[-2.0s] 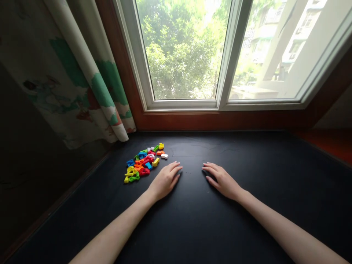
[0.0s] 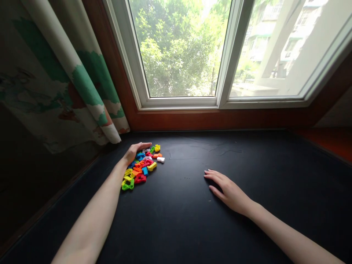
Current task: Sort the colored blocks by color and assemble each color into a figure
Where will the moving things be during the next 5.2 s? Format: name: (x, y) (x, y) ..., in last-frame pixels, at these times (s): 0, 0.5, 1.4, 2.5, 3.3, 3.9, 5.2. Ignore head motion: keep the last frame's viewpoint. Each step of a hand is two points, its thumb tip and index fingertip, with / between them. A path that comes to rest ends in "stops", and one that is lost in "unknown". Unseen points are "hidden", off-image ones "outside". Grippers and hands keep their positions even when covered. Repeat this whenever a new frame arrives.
pile of colorful plastic blocks: (141, 166) (156, 169) (172, 176) (186, 173) stops
red D-shaped block: (140, 179) (152, 184) (176, 200) stops
left hand: (143, 142)/(151, 145) (164, 147)/(169, 148) (167, 150)/(173, 150) (180, 163)/(185, 161) (181, 168)/(187, 162) (177, 171)/(180, 161) (182, 180)/(183, 171)
right hand: (211, 186)/(203, 178) (211, 186)/(203, 178) (195, 163)/(191, 155) (197, 166)/(191, 158) (198, 168)/(192, 164) (201, 169)/(195, 164) (207, 174)/(197, 165)

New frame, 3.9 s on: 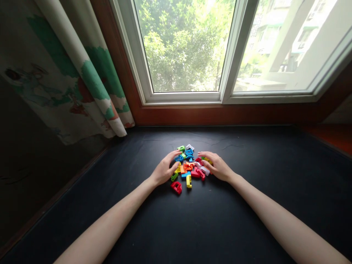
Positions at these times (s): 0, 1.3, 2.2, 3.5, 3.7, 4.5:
small red block: (195, 175) (195, 175) (196, 173) (219, 146) (233, 146) (235, 147)
left hand: (179, 162)/(183, 153) (184, 171)/(185, 163) (182, 165)/(185, 163) (183, 163)/(185, 161) stops
right hand: (202, 161)/(197, 157) (208, 166)/(199, 158) (198, 173)/(195, 174) (222, 149)/(222, 144) (234, 148)/(234, 144) (237, 148)/(235, 144)

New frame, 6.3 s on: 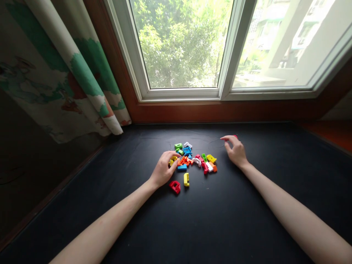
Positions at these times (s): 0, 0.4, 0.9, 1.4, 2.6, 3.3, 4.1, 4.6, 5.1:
pile of colorful plastic blocks: (188, 159) (188, 159) (188, 159) (188, 159) (188, 159) (188, 159) (188, 159) (184, 159) (178, 154)
small red block: (235, 136) (235, 136) (235, 136) (235, 136) (235, 136) (235, 136) (235, 136) (230, 141) (218, 154)
small red block: (205, 168) (205, 168) (201, 168) (194, 171) (240, 142) (238, 144) (237, 144) (237, 146) (216, 159)
red block with square hole: (198, 157) (198, 157) (198, 157) (198, 157) (198, 157) (198, 157) (198, 157) (210, 159) (222, 161)
left hand: (178, 160)/(180, 158) (180, 163)/(184, 163) (184, 166)/(188, 165) (195, 173)/(193, 169) (184, 163)/(188, 162) (185, 164)/(189, 163) (186, 165)/(191, 164) (217, 183)/(221, 166) (200, 166)/(204, 155)
right hand: (226, 142)/(222, 140) (205, 173)/(203, 163) (203, 173)/(196, 163) (198, 178)/(194, 168) (243, 142)/(241, 140) (239, 145)/(238, 143) (236, 144)/(237, 135) (232, 146)/(229, 141) (219, 164)/(214, 157)

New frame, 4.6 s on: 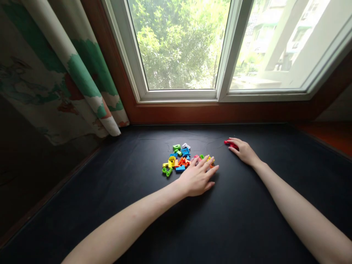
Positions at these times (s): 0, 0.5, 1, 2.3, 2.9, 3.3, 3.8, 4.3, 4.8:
pile of colorful plastic blocks: (183, 160) (176, 155) (177, 155) (176, 157) (176, 157) (174, 155) (176, 157) stops
red D-shaped block: (177, 190) (177, 190) (180, 200) hidden hidden hidden (178, 171) stops
small red block: (228, 142) (215, 155) hidden (211, 150) (220, 155) (220, 156) (221, 156) hidden hidden
small red block: (234, 147) (214, 160) (212, 162) (212, 162) (212, 162) (212, 162) (215, 164) (211, 166) (214, 161)
red block with square hole: (209, 160) (220, 162) (219, 166) (219, 167) (219, 167) (215, 170) (216, 172) (212, 173) (209, 173)
left hand: (215, 184)/(219, 167) (198, 167)/(202, 156) (200, 177)/(201, 168) (193, 179)/(197, 174) (210, 173)/(210, 162) (193, 161)/(196, 158) (216, 184)/(220, 170) (209, 180)/(208, 170) (209, 176)/(206, 170)
right hand: (230, 147)/(226, 142) (217, 165)/(212, 158) (213, 167)/(209, 161) (213, 156)/(210, 148) (223, 159)/(216, 153) (220, 168)/(211, 161) (223, 157)/(219, 154) (218, 168)/(210, 163) (218, 164)/(215, 160)

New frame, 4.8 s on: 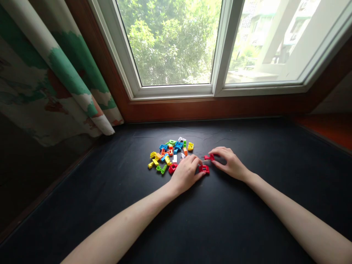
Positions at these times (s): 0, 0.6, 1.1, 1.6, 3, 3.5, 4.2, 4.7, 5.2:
small red block: hidden (216, 153) (216, 153) (216, 153) (216, 153) (216, 152) (207, 172) stops
small red block: (210, 157) (207, 171) (208, 169) (209, 167) (215, 160) stops
red block with square hole: (205, 169) (201, 165) (204, 165) (206, 162) stops
left hand: (204, 173)/(201, 166) (197, 169)/(201, 158) (200, 169)/(206, 164) (200, 169)/(206, 161) (201, 172)/(208, 164) (201, 173)/(208, 164) (207, 178)/(203, 174) (206, 176)/(204, 169) (203, 172)/(203, 167)
right hand: (213, 160)/(210, 156) (213, 174)/(210, 168) (212, 175)/(211, 168) (214, 171)/(211, 164) (218, 161)/(217, 157) (220, 151)/(219, 154) (211, 169)/(208, 167) (209, 174)/(210, 172) (212, 169)/(211, 166)

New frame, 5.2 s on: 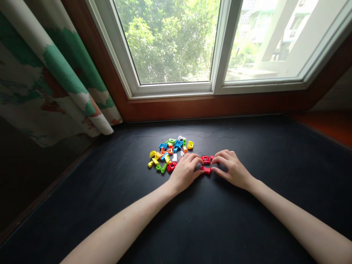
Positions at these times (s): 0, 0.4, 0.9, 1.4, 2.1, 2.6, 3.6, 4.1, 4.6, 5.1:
red D-shaped block: (172, 167) (172, 167) (172, 167) (172, 167) (172, 167) (172, 167) (178, 171) (191, 168) (204, 151) (204, 155)
left hand: (204, 170)/(203, 165) (205, 172)/(207, 157) (206, 170)/(206, 160) (208, 171)/(205, 159) (207, 169)/(204, 160) (206, 169)/(206, 160) (178, 172)/(178, 169) (192, 172)/(193, 168) (201, 153)/(206, 148) (199, 154)/(205, 143)
right hand: (213, 168)/(211, 165) (214, 167)/(211, 165) (213, 166)/(213, 161) (218, 161)/(217, 157) (214, 160)/(210, 156) (212, 166)/(208, 158) (216, 161)/(211, 153) (215, 161)/(210, 156) (217, 158)/(213, 152) (216, 160)/(213, 152)

